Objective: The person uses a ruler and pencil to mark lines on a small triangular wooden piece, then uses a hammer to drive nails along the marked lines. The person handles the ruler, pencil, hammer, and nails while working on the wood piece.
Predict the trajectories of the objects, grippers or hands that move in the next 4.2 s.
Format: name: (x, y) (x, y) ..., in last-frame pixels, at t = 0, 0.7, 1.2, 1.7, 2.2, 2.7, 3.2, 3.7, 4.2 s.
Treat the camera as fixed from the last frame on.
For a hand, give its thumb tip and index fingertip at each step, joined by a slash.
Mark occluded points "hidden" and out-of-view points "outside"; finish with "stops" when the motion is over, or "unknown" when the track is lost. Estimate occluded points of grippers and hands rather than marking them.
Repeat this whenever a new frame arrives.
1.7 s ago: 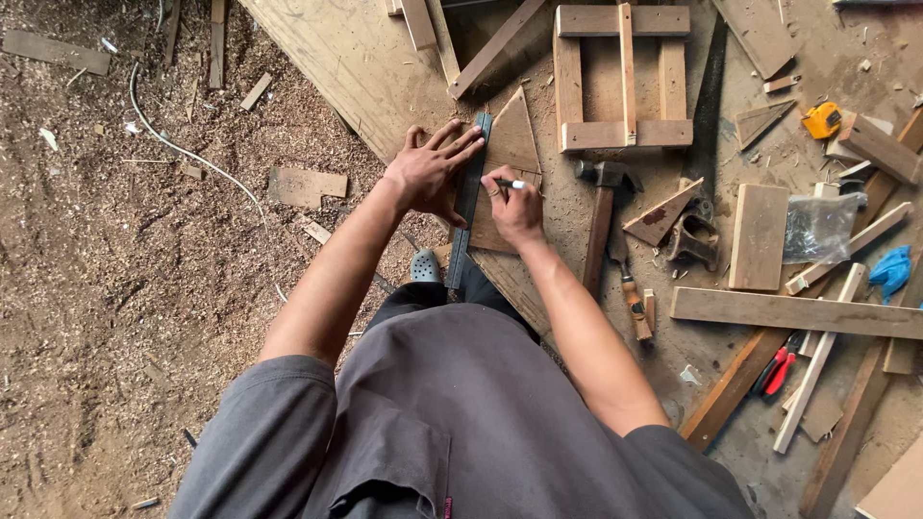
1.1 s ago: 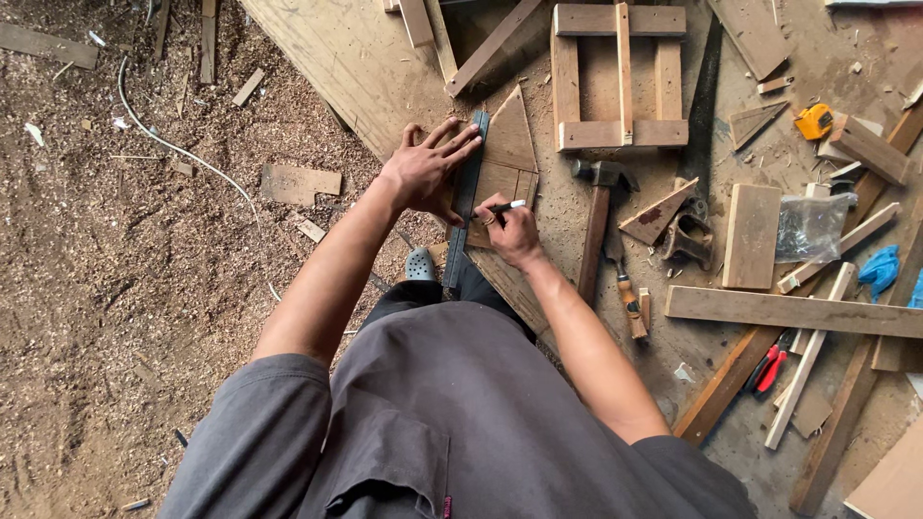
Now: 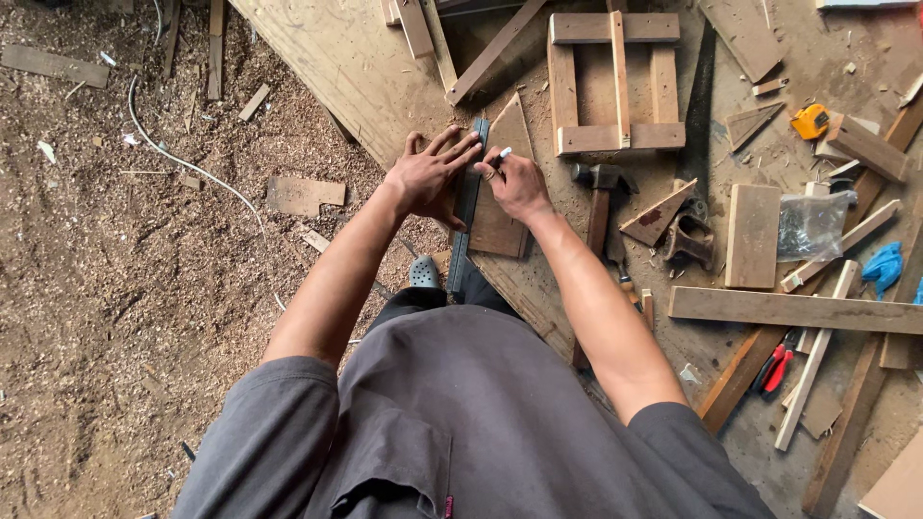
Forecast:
metal ruler: (467, 206) (476, 214) (519, 222) stops
black pen with white end: (496, 160) (580, 194) (574, 203) (571, 187) (569, 185) (566, 180) (562, 212) (559, 229) (557, 229)
left hand: (457, 238)/(480, 144) (468, 248)/(486, 153) (511, 254)/(533, 166) stops
right hand: (478, 164)/(485, 168) (567, 185)/(558, 194) (555, 198)/(550, 207) (554, 177)/(551, 178) (552, 175)/(551, 176) (547, 171)/(549, 174) (544, 204)/(545, 205) (541, 224)/(540, 227) (537, 225)/(537, 230)

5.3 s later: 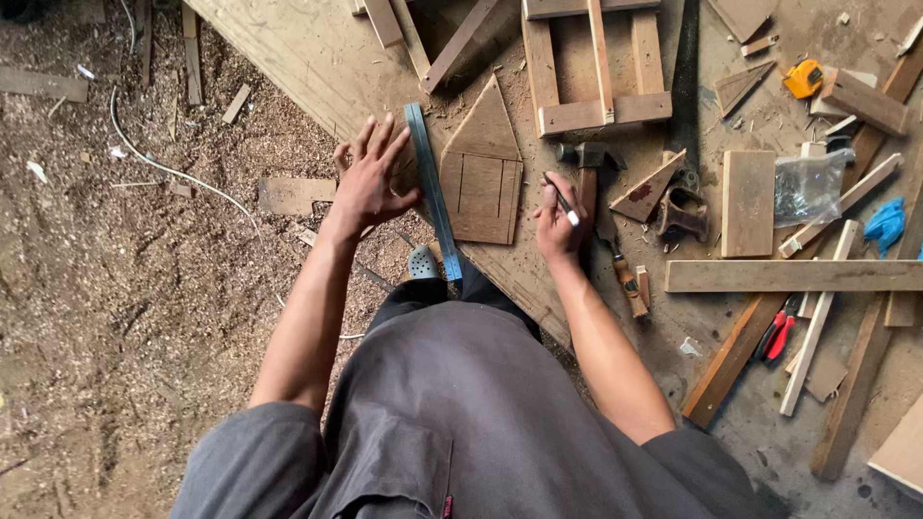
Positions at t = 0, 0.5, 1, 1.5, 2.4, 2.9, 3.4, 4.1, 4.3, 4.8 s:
metal ruler: (433, 192) (439, 182) (444, 177) (444, 179) (452, 116) (483, 69) (501, 66) (498, 82) (545, 88) (574, 120)
black pen with white end: (561, 200) (531, 212) (535, 209) (537, 209) (534, 209) (534, 212) (534, 212) (532, 214) (534, 212) (530, 226)
left hand: (417, 203)/(406, 127) (459, 214)/(431, 213) (461, 210)/(432, 214) (460, 211)/(431, 213) (425, 159)/(408, 154) (453, 120)/(447, 125) (470, 117)/(472, 125) (468, 143)/(468, 138) (508, 140)/(512, 130) (561, 166)/(561, 138)
right hand: (550, 189)/(546, 175) (504, 219)/(519, 193) (509, 218)/(521, 195) (511, 218)/(523, 192) (516, 218)/(520, 194) (515, 220)/(519, 197) (514, 219)/(517, 196) (512, 223)/(517, 201) (515, 220)/(518, 200) (521, 225)/(522, 201)

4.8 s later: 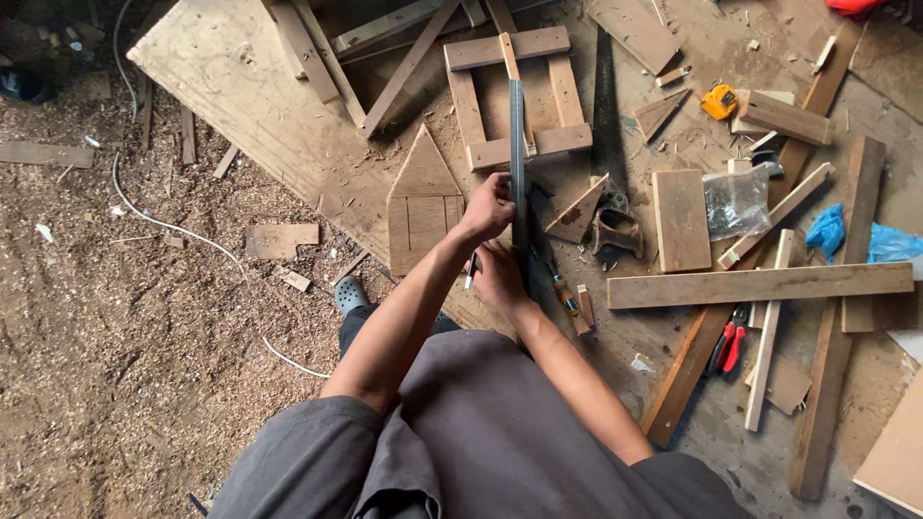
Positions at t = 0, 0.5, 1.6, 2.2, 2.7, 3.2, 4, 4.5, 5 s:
metal ruler: (518, 163) (552, 168) (534, 154) (647, 194) stops
black pen with white end: (472, 268) hidden (640, 147) stops
chisel with wooden handle: (558, 283) (558, 283) (558, 283) (558, 283) (558, 283) (546, 281) (539, 277) stops
left hand: (511, 206)/(511, 179) (519, 198)/(520, 187) (501, 238)/(499, 234) (499, 241)/(497, 239) (431, 226)/(429, 198) (495, 260)/(502, 237) (513, 293)/(516, 250) (519, 288)/(527, 247) (535, 294)/(544, 266)
right hand: (470, 266)/(469, 243) (485, 243)/(516, 204) (545, 213)/(556, 202) (641, 241)/(643, 235) (555, 246)/(557, 249) (532, 262)/(542, 261) (532, 279)/(541, 277) (537, 285)/(544, 284) (561, 277)/(565, 276)

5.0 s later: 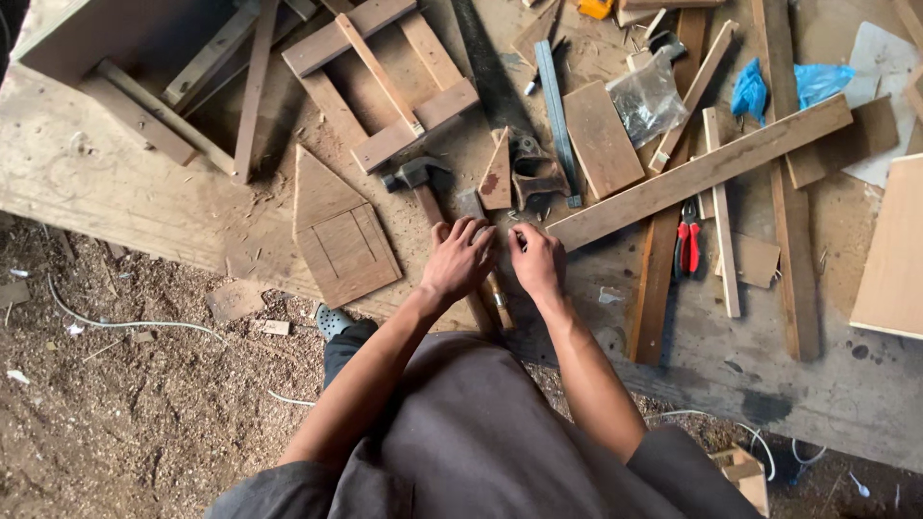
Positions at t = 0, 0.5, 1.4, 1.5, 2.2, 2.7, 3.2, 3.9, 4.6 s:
claw hammer with wooden handle: (446, 242) (446, 242) (446, 242) (446, 242) (458, 229) (436, 216) (431, 225) stops
small metal nail: hidden hidden (469, 204) (431, 215) hidden hidden (340, 193) stops
left hand: (493, 257)/(491, 226) (524, 231)/(517, 226) (464, 206)/(464, 204) (422, 212)/(426, 212) (335, 189)/(336, 183) (341, 193)/(339, 185) stops
right hand: (509, 231)/(513, 228) (581, 186)/(582, 197) (466, 210)/(471, 203) (436, 214)/(444, 205) (436, 220)/(452, 202) (428, 219)/(436, 212) (424, 223)/(426, 214) (417, 218)/(419, 205) (416, 220)/(421, 213)

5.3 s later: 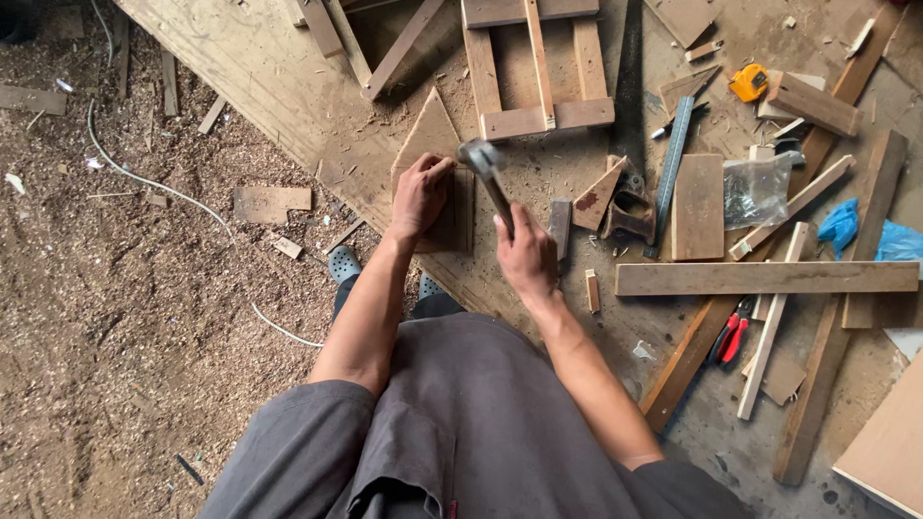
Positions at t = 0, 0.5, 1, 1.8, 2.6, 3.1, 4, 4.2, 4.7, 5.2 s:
claw hammer with wooden handle: (511, 225) (504, 222) (512, 229) (517, 215) (516, 235) (521, 206) (469, 76) (462, 89) (507, 191) (514, 207)
left hand: (447, 172)/(456, 163) (447, 176)/(455, 163) (449, 202)/(419, 151) (449, 202)/(417, 152) (447, 203)/(418, 153) (447, 200)/(418, 152) (454, 221)/(418, 154) (456, 221)/(418, 156) (455, 219)/(417, 156) (436, 204)/(429, 158)
right hand: (497, 217)/(501, 213) (493, 216)/(496, 209) (502, 226)/(507, 220) (506, 220)/(514, 210) (503, 232)/(505, 215) (507, 214)/(489, 200) (447, 95)/(456, 120) (453, 110)/(461, 137) (479, 174)/(486, 190) (486, 193)/(491, 207)

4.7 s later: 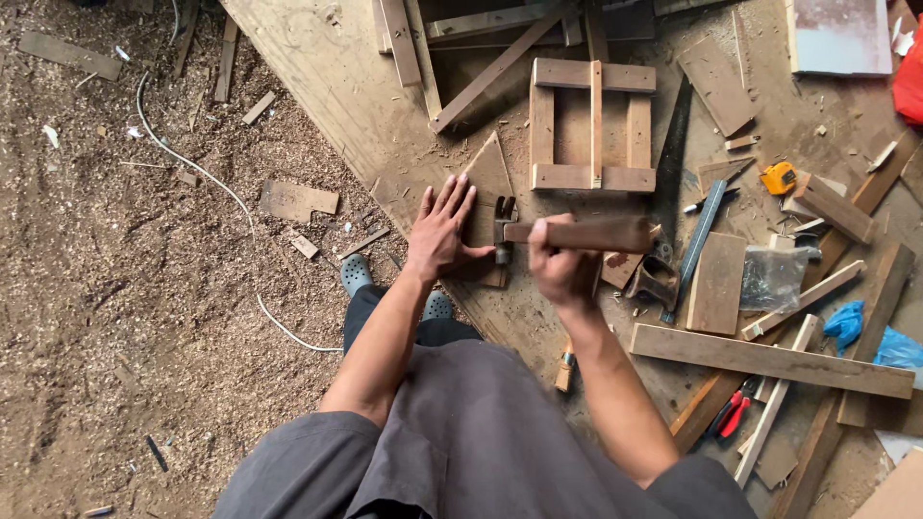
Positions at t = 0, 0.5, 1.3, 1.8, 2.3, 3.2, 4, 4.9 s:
claw hammer with wooden handle: (562, 235) (565, 250) (542, 341) (535, 344) (569, 332) (574, 309) (559, 294) (544, 294)
left hand: (492, 250)/(469, 185) (476, 232)/(480, 189) (477, 228)/(494, 189) (494, 232)/(499, 231) (499, 217)/(504, 205) (501, 217)/(506, 207) (493, 218)/(504, 211) (490, 220)/(498, 185)
right hand: (541, 215)/(541, 230) (542, 233)/(541, 246) (532, 325)/(538, 309) (533, 343)/(518, 312) (571, 335)/(561, 293) (567, 320)/(579, 285) (552, 296)/(556, 280) (541, 298)/(546, 286)

